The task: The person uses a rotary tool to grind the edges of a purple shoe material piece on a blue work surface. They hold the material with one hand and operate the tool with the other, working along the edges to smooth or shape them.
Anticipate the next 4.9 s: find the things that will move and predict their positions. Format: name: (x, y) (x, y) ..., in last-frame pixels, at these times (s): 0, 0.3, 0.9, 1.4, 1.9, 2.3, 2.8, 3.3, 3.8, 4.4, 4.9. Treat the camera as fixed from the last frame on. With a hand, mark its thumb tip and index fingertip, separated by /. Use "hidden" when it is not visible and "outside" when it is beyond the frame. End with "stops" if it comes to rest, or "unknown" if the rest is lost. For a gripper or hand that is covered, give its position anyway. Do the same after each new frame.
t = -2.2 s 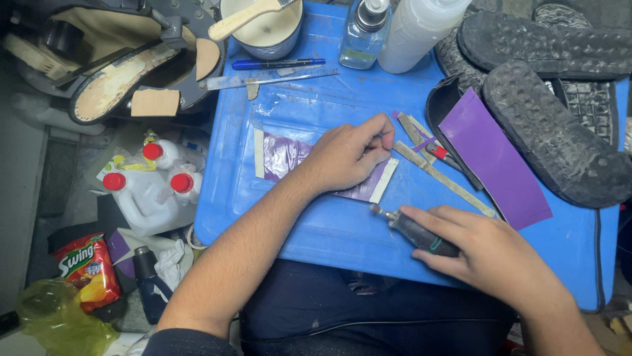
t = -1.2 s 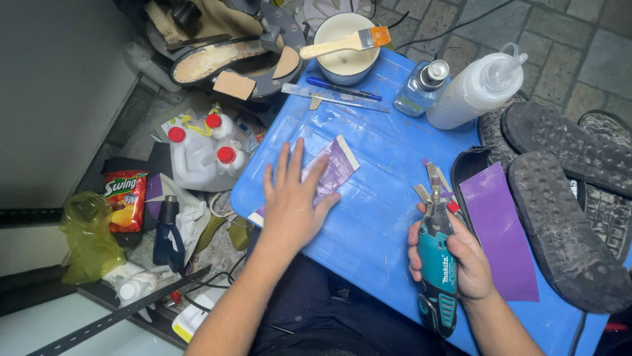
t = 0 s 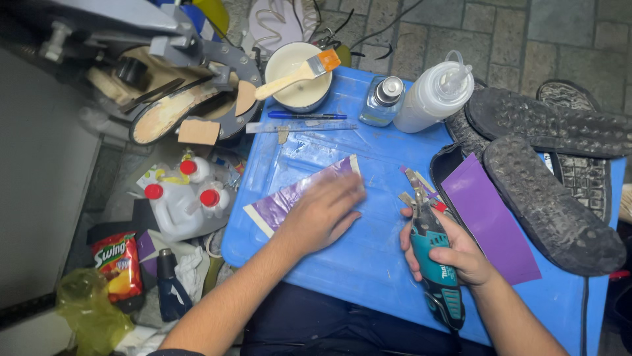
teal and black rotary tool: (434, 257) (437, 261) (474, 261) (554, 267) (515, 262) (492, 253) (463, 271) (455, 268) (448, 280) (451, 275) (451, 275)
purple strip with two white ends: (304, 196) (315, 186) (302, 198) stops
plain purple strip: (490, 220) (490, 220) (490, 220) (471, 223) (352, 260) (343, 262) (345, 235) stops
left hand: (354, 220)/(358, 197) (347, 194)/(340, 157) (425, 208)/(431, 189) (454, 198)/(435, 180) (288, 228)/(282, 226) (405, 276)/(389, 236) (388, 238)/(404, 227) stops
right hand: (434, 251)/(403, 213) (435, 249)/(413, 211) (492, 273)/(450, 225) (590, 282)/(547, 226) (543, 264)/(501, 214) (511, 241)/(482, 194) (443, 290)/(430, 243) (435, 286)/(428, 239) (431, 297)/(419, 252) (431, 291)/(422, 245) (429, 290)/(420, 245)

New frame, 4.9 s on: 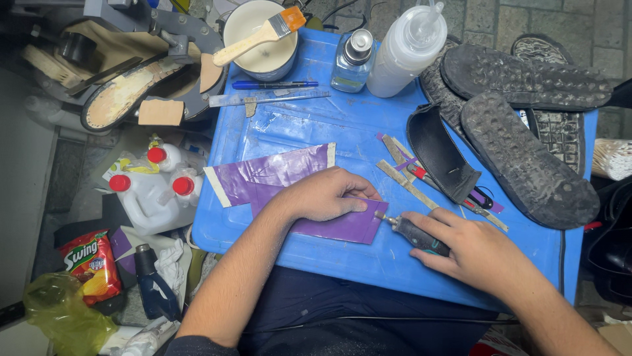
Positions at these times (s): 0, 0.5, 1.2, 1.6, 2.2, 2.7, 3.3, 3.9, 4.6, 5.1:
left hand: (366, 211)/(381, 200) (366, 211)/(381, 201) (368, 211)/(381, 200) (368, 202)/(380, 191) (373, 202)/(384, 192) (374, 203)/(385, 193) (373, 201)/(384, 191) (373, 201)/(383, 190) (372, 200)/(384, 190) (370, 194)/(382, 186)

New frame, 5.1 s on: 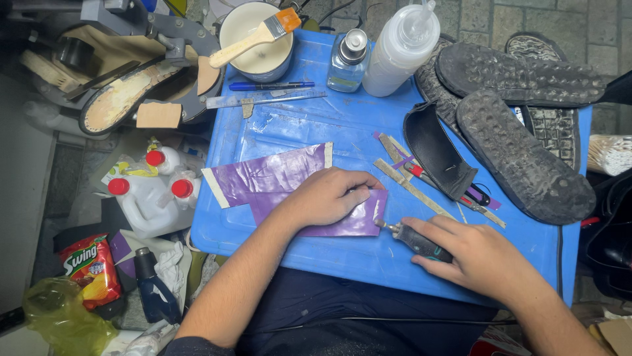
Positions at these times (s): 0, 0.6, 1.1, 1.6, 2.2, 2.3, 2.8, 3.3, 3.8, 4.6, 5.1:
teal and black rotary tool: (430, 247) (439, 236) (431, 234) (430, 237) (429, 239) (429, 239) (428, 241) (427, 243) (425, 247) (435, 225) (435, 228)
plain purple strip: (319, 214) (329, 186) stops
left hand: (367, 194)/(379, 186) (398, 181)/(388, 181) stops
right hand: (413, 265)/(401, 219) (421, 253)/(417, 207) (413, 251)/(407, 206) (411, 253)/(404, 210) (409, 255)/(402, 211) (409, 252)/(404, 207) (409, 255)/(401, 211) (409, 258)/(400, 213) (410, 262)/(397, 218) (415, 241)/(415, 193) (415, 243)/(412, 197)

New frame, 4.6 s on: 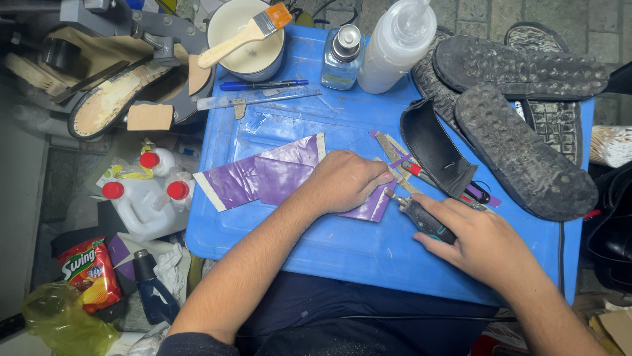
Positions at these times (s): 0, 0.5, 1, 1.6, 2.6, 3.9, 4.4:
teal and black rotary tool: (433, 224) (433, 227) (432, 234) (431, 234) (428, 241) (435, 228) (433, 229)
right hand: (413, 241)/(412, 192) (414, 243)/(409, 196) (414, 250)/(405, 205) (412, 249)/(407, 206) (411, 255)/(399, 211) (416, 244)/(411, 198) (416, 245)/(411, 199)

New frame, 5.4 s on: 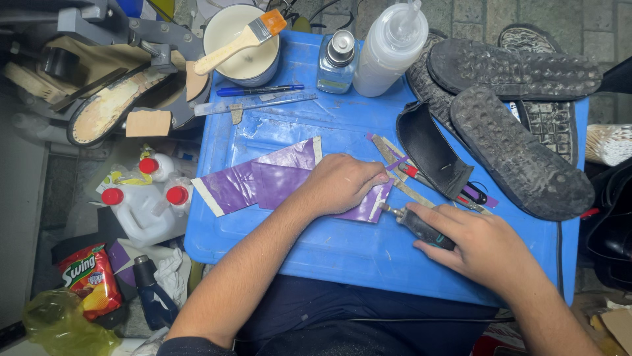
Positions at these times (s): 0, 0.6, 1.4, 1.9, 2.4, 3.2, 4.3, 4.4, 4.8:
left hand: (386, 180)/(380, 178) (385, 179)/(381, 178) (385, 178)/(379, 178) (396, 176)/(387, 172) (402, 184)/(382, 176) stops

